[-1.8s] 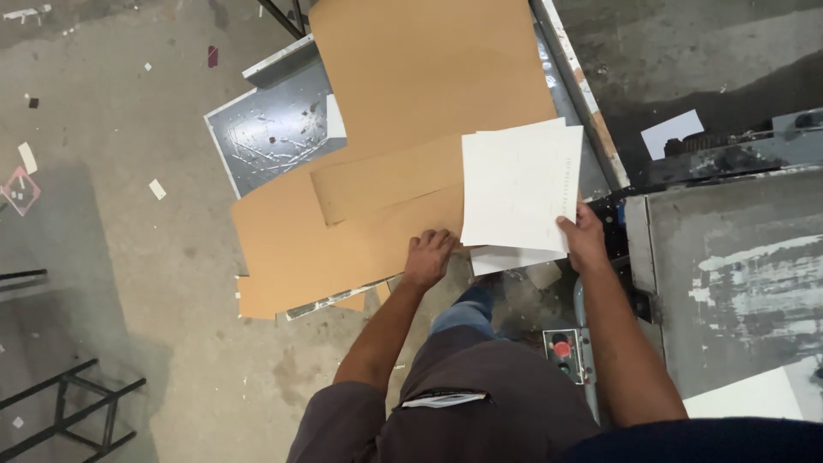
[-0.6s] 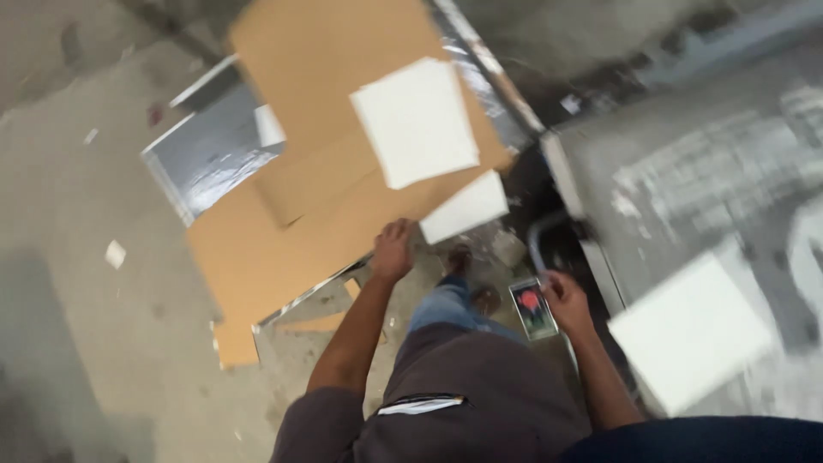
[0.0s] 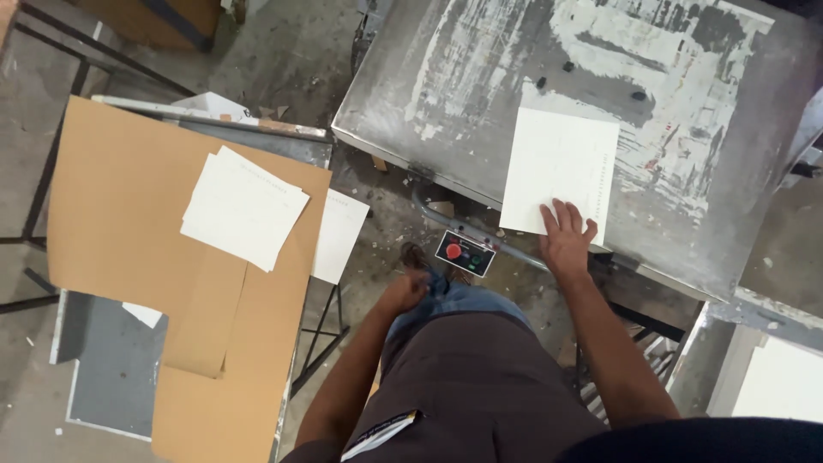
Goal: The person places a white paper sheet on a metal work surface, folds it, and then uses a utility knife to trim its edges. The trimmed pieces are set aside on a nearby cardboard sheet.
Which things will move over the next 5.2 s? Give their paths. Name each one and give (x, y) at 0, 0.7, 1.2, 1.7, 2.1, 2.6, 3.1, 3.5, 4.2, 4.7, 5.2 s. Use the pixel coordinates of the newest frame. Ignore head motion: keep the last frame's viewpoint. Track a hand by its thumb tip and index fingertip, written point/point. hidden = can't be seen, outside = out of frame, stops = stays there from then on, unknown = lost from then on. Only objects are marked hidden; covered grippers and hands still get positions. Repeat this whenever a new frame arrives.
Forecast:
white printed paper sheet: (559, 175) (400, 211) (268, 242) (247, 232) (227, 228) (231, 228) (230, 223) (243, 210) stops
white printed paper sheet: (784, 383) (784, 383) (784, 383) (784, 383) (784, 383) (784, 383) (784, 383) (784, 383) (784, 383) (786, 401) (684, 226)
left hand: (424, 291)/(426, 280) (389, 249)/(391, 237) (296, 276)/(290, 267) (279, 264)/(274, 264) (262, 268)/(263, 266) (261, 262)/(241, 275) (302, 249)/(276, 238) (328, 245)/(317, 231) (424, 269)/(423, 257) (452, 275)/(447, 269) (437, 269)/(432, 265)
right hand: (541, 240)/(547, 206) (436, 277)/(425, 253) (446, 278)/(441, 252) (475, 265)/(473, 245) (489, 269)/(492, 250) (479, 268)/(478, 252) (488, 273)/(486, 253) (518, 280)/(520, 262) (744, 387)/outside (776, 423)/(794, 418) (665, 272)/(670, 246)

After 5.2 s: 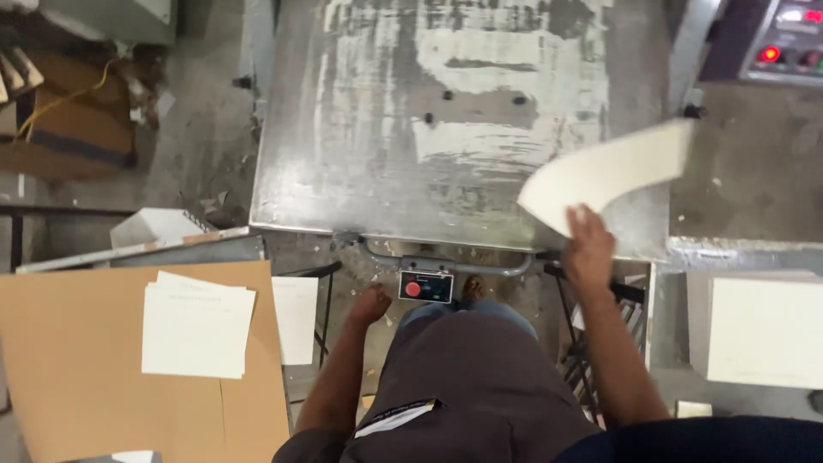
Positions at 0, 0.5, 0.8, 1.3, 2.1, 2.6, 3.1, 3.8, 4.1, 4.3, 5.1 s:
white printed paper sheet: (604, 174) (491, 158) (482, 164) (473, 171) (469, 185) (468, 188) (465, 190) (472, 200) (479, 201) (482, 204) (487, 226)
left hand: (390, 296)/(386, 293) (388, 310)/(386, 300) (398, 309)/(398, 300) (412, 309)/(411, 304) (423, 320)/(424, 308) (427, 327)/(424, 310) (427, 322)/(427, 308) (420, 339)/(416, 325) (410, 323)/(411, 317) (390, 255)/(393, 247) (382, 180)/(372, 161)
right hand: (577, 236)/(571, 209) (500, 219)/(485, 193) (490, 219)/(476, 189) (452, 209)/(464, 172) (429, 181)/(435, 149) (422, 171)/(426, 142) (425, 174)/(427, 145) (428, 173)/(432, 145) (430, 172)/(434, 144) (431, 171)/(435, 144) (435, 174)/(443, 150)

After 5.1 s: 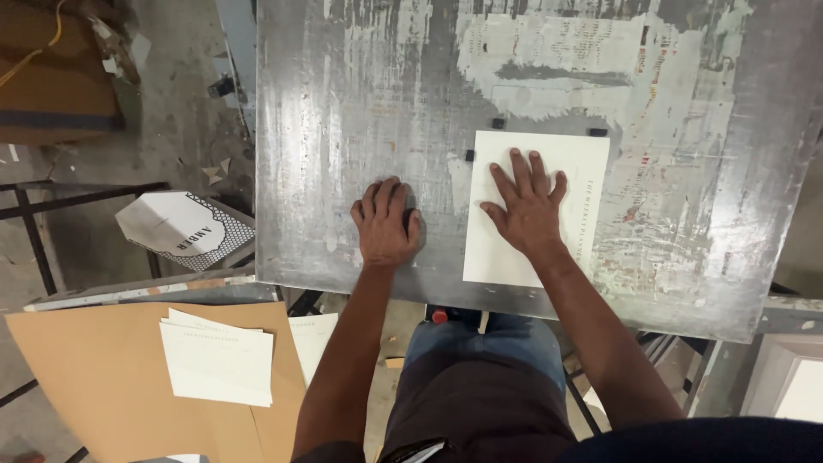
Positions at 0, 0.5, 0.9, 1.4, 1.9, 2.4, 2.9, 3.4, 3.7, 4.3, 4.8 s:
right hand: (483, 205)/(495, 169) (483, 205)/(495, 169) (483, 205)/(495, 168) (481, 203)/(494, 167) (477, 201)/(488, 165) (475, 194)/(484, 160) (478, 195)/(493, 160) (477, 196)/(490, 161) (473, 195)/(484, 159) stops

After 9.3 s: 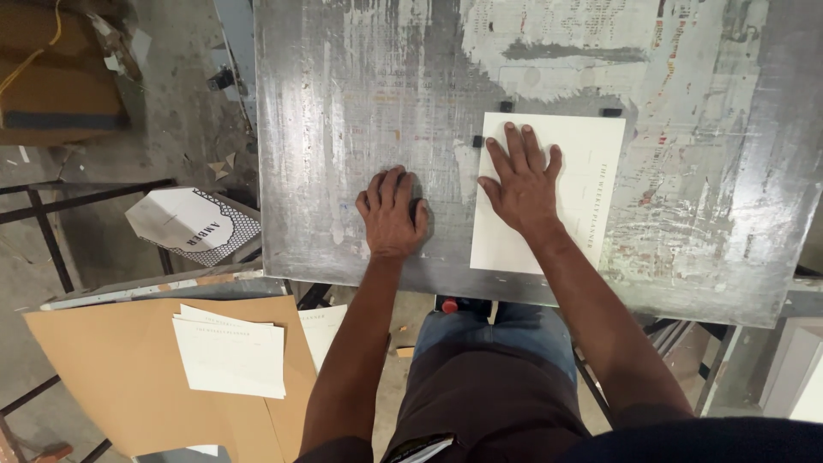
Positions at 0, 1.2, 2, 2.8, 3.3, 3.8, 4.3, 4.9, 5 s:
white printed paper sheet: (547, 194) (507, 157) stops
green utility knife: hidden outside outside (634, 412) (518, 208) (463, 69) (443, 35) stops
left hand: (422, 204)/(409, 176) (413, 180)/(399, 156) (460, 247)/(467, 226) (421, 212)/(420, 191) (416, 163)/(405, 128) (396, 144)/(373, 116) stops
right hand: (481, 179)/(492, 142) (639, 388)/(650, 383) outside (740, 410)/(749, 400) (586, 200)/(588, 175) (548, 84)/(545, 64) (524, 58)/(523, 37) stops

